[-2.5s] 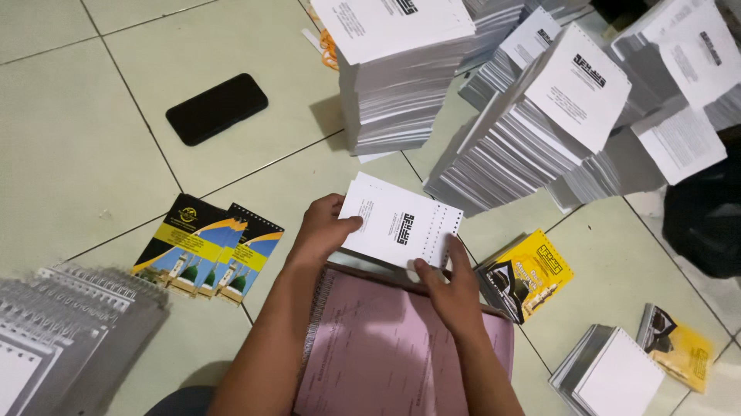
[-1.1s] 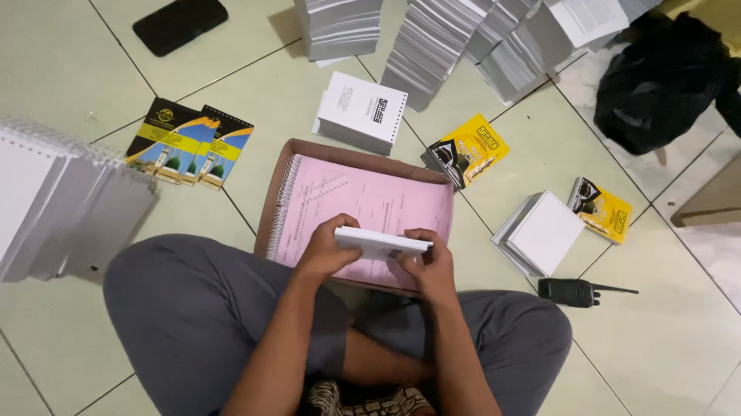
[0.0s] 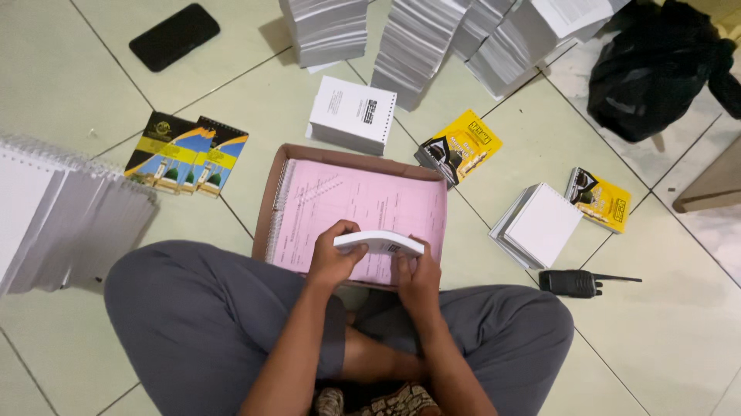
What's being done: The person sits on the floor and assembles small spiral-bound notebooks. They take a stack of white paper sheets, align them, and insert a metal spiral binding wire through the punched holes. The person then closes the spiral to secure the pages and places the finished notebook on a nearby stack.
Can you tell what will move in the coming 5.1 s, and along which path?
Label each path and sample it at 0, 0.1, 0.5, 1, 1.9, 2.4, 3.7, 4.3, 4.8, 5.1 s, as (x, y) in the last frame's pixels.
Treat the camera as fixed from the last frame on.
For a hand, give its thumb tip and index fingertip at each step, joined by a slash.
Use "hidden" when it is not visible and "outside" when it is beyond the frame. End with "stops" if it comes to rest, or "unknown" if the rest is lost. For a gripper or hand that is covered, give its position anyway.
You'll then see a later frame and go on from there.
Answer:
stack of white punched pages: (380, 243) (378, 243) (378, 241) (406, 237) (395, 235) (390, 247) (559, 330) (555, 321) (557, 314) (555, 314)
left hand: (364, 248)/(360, 235) (363, 249)/(360, 236) (363, 246)/(354, 232) (392, 237)/(396, 215) (377, 238)/(376, 204) (383, 255)/(379, 234) (527, 256)/(545, 242) (518, 257)/(519, 260) (529, 244)/(531, 247) (525, 254)/(530, 249)
right hand: (403, 253)/(410, 239) (402, 254)/(409, 241) (410, 251)/(418, 233) (415, 250)/(422, 232) (410, 242)/(411, 228) (390, 260)/(400, 240) (570, 336)/(562, 316) (568, 322)/(557, 297) stops

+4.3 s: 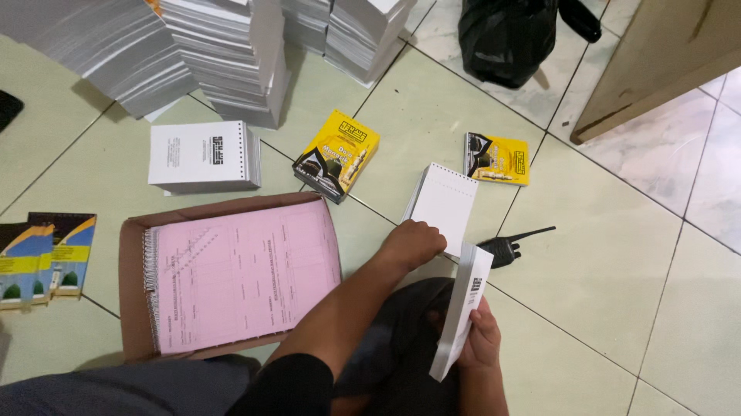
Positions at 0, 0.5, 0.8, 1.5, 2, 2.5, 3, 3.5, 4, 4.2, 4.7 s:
blank white punched cover sheet: hidden hidden hidden (437, 183) (459, 195) (439, 217) (388, 138) (391, 151) (384, 197) (377, 213) (374, 218)
left hand: (428, 245)/(431, 247) (429, 232)/(434, 234) (431, 242)/(435, 235) (405, 187)/(423, 187) (439, 192)/(446, 194) (430, 266)/(432, 255) (378, 171)/(394, 138) (378, 194)/(393, 154) (374, 222)/(384, 197) (364, 262)/(371, 226) (349, 180)/(347, 162)
right hand: (472, 311)/(460, 285) (470, 311)/(460, 288) (470, 309)/(460, 282) (470, 310)/(461, 285) (470, 313)/(463, 288) (474, 314)/(459, 283) (476, 313)/(470, 287) (475, 311)/(469, 292) (478, 313)/(468, 286) (478, 314)/(471, 298) (478, 313)/(467, 303)

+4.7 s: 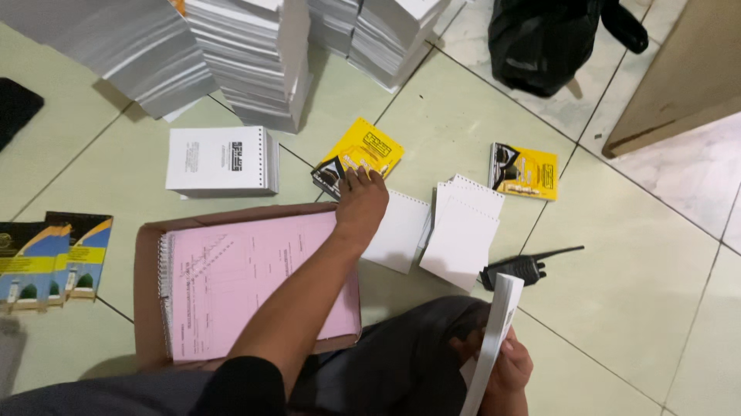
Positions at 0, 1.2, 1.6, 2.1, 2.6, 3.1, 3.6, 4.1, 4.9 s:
stack of white punched pages: (493, 344) (455, 307) (464, 325) (462, 329) (475, 304) (431, 256) (399, 250) (352, 268) (359, 267)
yellow notebook cover: (359, 158) (460, 320) (481, 356) (479, 357) (472, 324) (460, 282) hidden hidden hidden
blank white punched cover sheet: (396, 231) (396, 231) (402, 231) (395, 241) (409, 284) (420, 268) (398, 256) (354, 275) hidden
left hand: (370, 190)/(369, 172) outside/(494, 386) (400, 233)/(380, 219) (380, 251)/(365, 209) (376, 296)/(365, 271) (395, 292)/(388, 258) (387, 269)/(366, 249) (333, 297)/(335, 256) (354, 278)/(347, 264)
right hand: (505, 344)/(493, 331) (478, 328)/(466, 326) (493, 336)/(471, 315) (492, 337)/(472, 314) (467, 319)/(465, 290) (425, 281)/(440, 255) (395, 270)/(402, 261) (364, 291)/(382, 255) (362, 275)/(373, 253)

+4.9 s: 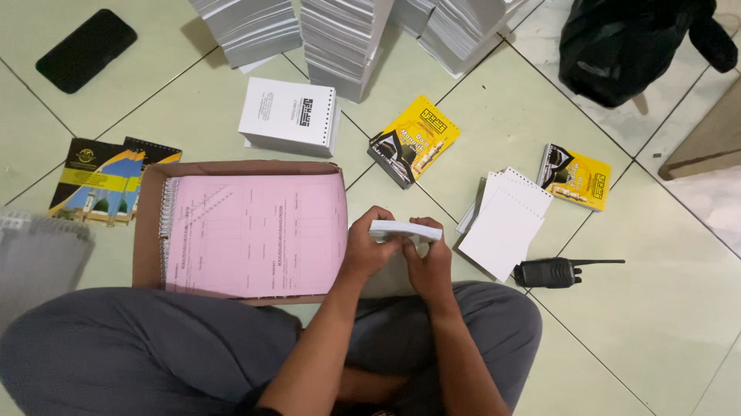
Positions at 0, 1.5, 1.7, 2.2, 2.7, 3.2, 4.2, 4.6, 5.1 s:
stack of white punched pages: (405, 231) (389, 304) (393, 303) (384, 309) (375, 318) (364, 318) (349, 333) (342, 341) (341, 337)
blank white punched cover sheet: hidden (393, 302) (397, 304) (389, 310) (380, 318) (366, 318) (349, 333) (342, 341) (341, 337)
white spiral binding wire: (208, 207) (208, 207) (208, 192) (244, 191) (299, 267) (364, 261) (359, 278) stops
left hand: (399, 240)/(395, 225) (265, 216)/(250, 186) (209, 216)/(204, 189) (246, 210)/(245, 190) (260, 280)/(284, 264) (348, 271)/(371, 242) (342, 280)/(342, 279) (331, 285)/(339, 289) (338, 285)/(345, 282)
right hand: (406, 240)/(420, 220) (400, 306)/(397, 280) (403, 303)/(398, 280) (396, 309)/(389, 284) (390, 315)/(383, 292) (377, 312)/(374, 290) (358, 328)/(350, 297) (368, 299)/(359, 282) (363, 278)/(360, 278)

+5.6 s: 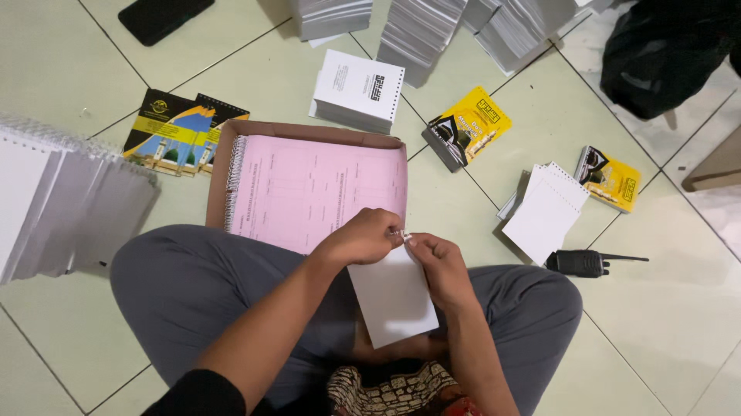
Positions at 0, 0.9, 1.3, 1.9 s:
stack of white punched pages: (391, 294) (386, 301) (390, 309) (395, 310)
blank white punched cover sheet: (391, 294) (386, 301) (390, 309) (395, 310)
left hand: (399, 238)/(397, 237) (397, 246)/(399, 246) (391, 246)/(392, 248) (381, 254)/(394, 251)
right hand: (407, 241)/(402, 240) (388, 271)/(384, 258) (392, 271)/(390, 259) (398, 272)/(390, 267)

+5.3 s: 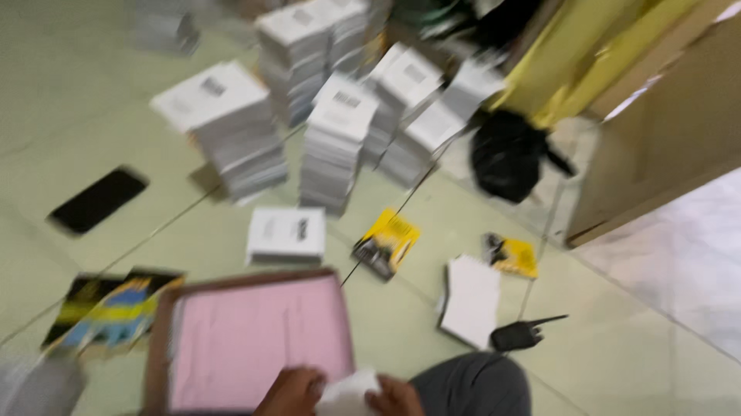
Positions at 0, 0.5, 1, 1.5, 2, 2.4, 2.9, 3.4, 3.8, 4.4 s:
stack of white punched pages: (348, 396) outside (364, 414) outside (363, 397) stops
blank white punched cover sheet: (348, 396) outside (364, 414) outside (363, 397) stops
white spiral binding wire: hidden (350, 366) (354, 359) (356, 362) (372, 354) (378, 351) (368, 360) (358, 369) (357, 368) (363, 366)
left hand: (325, 374)/(325, 384) (326, 377)/(328, 363) (332, 368)/(325, 372) (334, 369)/(334, 356) (351, 354)/(352, 356) (374, 357)/(371, 353) (381, 357)/(374, 351) (381, 363)/(379, 357) (389, 360)/(382, 359) (383, 373)/(374, 358)
right hand: (367, 396)/(368, 394) (374, 383)/(366, 376) (377, 377)/(370, 368) (377, 380)/(372, 374) (377, 376)/(371, 365) (375, 376)/(369, 364) (377, 377)/(369, 366) (379, 380)/(370, 366) (378, 380)/(369, 371) (374, 379)/(365, 362)

